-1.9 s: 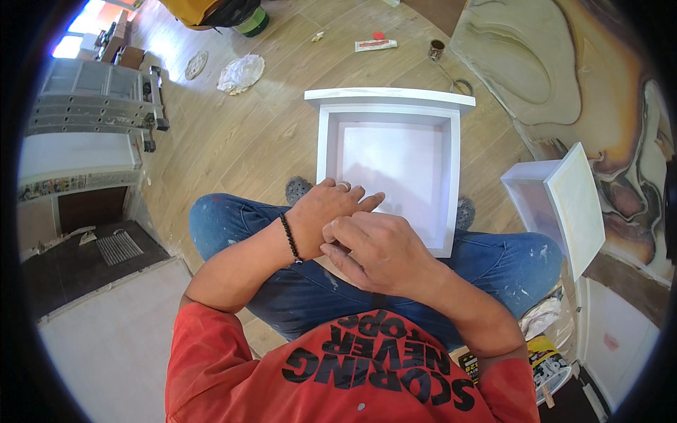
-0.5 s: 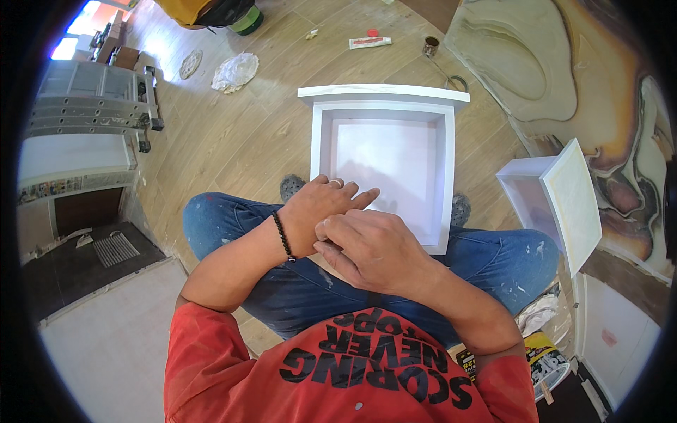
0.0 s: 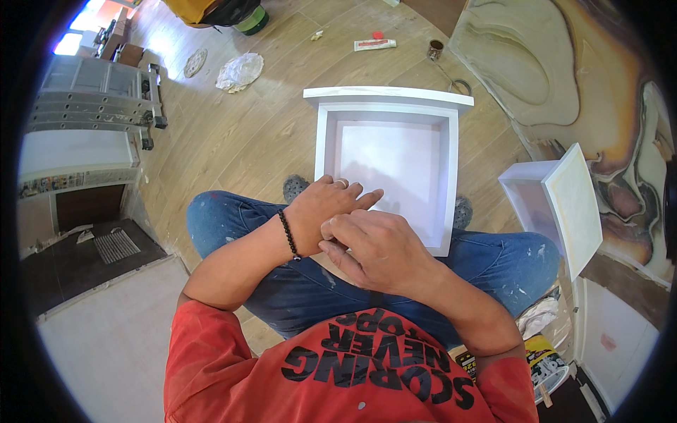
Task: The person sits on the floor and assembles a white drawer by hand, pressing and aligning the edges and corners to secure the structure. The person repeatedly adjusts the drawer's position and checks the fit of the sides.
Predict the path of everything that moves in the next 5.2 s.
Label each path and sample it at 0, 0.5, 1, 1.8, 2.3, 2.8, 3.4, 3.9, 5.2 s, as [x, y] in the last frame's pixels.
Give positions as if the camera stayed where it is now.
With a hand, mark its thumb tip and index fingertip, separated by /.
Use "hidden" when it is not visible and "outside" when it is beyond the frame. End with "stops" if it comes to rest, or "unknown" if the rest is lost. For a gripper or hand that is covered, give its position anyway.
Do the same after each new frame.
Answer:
left hand: [349, 226]/[379, 194] [347, 228]/[379, 193] [349, 227]/[378, 190] [349, 222]/[376, 188] [347, 230]/[378, 191] [349, 226]/[377, 190] [350, 226]/[378, 191] [365, 223]/[382, 191] [373, 228]/[387, 197]
right hand: [327, 245]/[333, 236] [325, 247]/[332, 236] [317, 247]/[327, 236] [316, 247]/[325, 235] [320, 245]/[328, 234] [324, 246]/[330, 236] [324, 246]/[331, 236] [468, 90]/[468, 86] [467, 107]/[468, 101]

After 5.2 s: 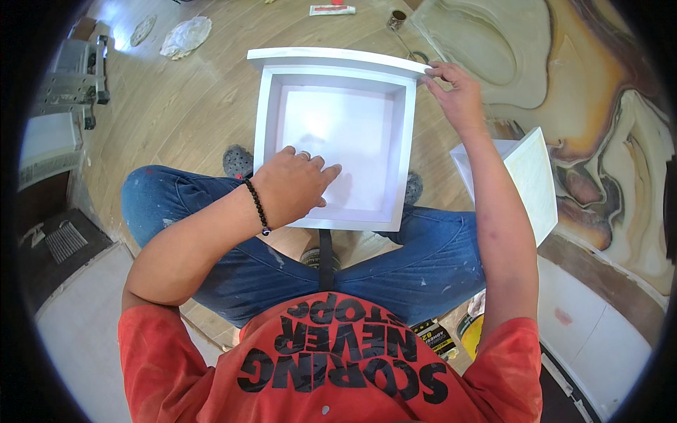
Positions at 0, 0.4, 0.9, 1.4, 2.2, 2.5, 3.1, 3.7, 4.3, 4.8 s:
right hand: [427, 78]/[430, 72] [425, 78]/[428, 73] [425, 77]/[429, 68] [429, 76]/[432, 71] [431, 73]/[433, 67] [430, 70]/[431, 64] [453, 77]/[459, 79] [427, 79]/[430, 65] stops

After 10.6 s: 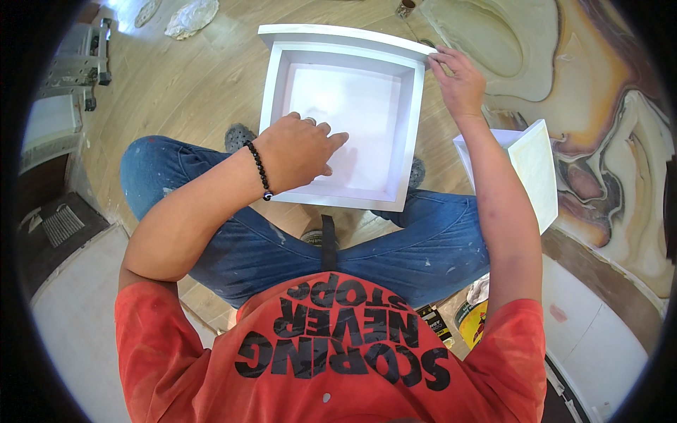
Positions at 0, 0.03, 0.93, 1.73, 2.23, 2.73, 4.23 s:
right hand: [433, 61]/[434, 54] [432, 60]/[434, 54] [431, 58]/[435, 49] [429, 61]/[434, 53] [428, 58]/[433, 51] [428, 59]/[432, 52] [455, 64]/[461, 42]

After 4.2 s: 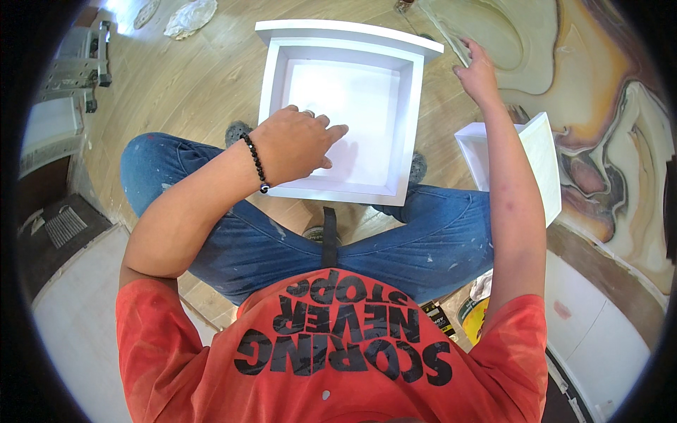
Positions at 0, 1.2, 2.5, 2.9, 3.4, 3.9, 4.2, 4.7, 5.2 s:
left hand: [324, 163]/[340, 127] [324, 164]/[341, 129] [261, 37]/[254, 34] [259, 36]/[255, 36] [267, 39]/[259, 41] [264, 39]/[258, 40] [266, 43]/[263, 43] [273, 49]/[269, 48] [271, 53]/[270, 51]
right hand: [455, 61]/[461, 39] [430, 52]/[434, 45] [423, 48]/[424, 36] stops

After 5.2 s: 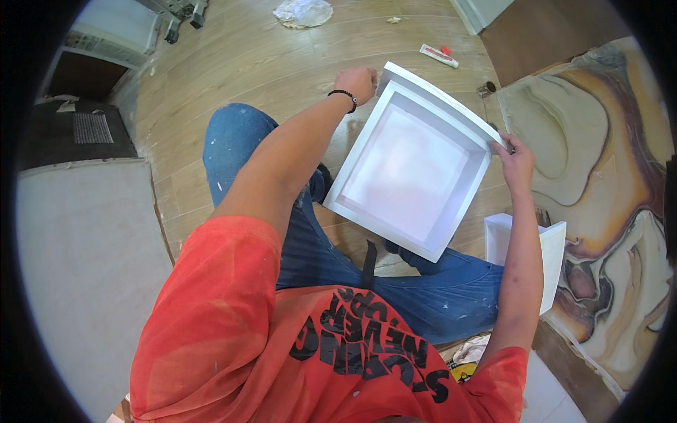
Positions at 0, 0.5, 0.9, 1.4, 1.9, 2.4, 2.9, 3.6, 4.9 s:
white wooden drawer: [413, 164] [412, 162] [415, 166] [420, 167] [419, 167] [412, 164] [411, 162] [411, 159] [403, 153]
left hand: [373, 87]/[372, 85] [364, 85]/[361, 83] [380, 99]/[379, 95] [382, 102]/[380, 102] [384, 102]/[384, 104] [369, 91]/[370, 100] [391, 41]/[389, 39] [393, 68]/[394, 61] [391, 67]/[395, 60]
right hand: [495, 144]/[501, 133] [496, 143]/[501, 133] [500, 146]/[505, 136] [502, 148]/[505, 138] [501, 148]/[505, 139] [499, 146]/[503, 137] [509, 143]/[510, 143] [489, 150]/[489, 147] [467, 145]/[466, 147]

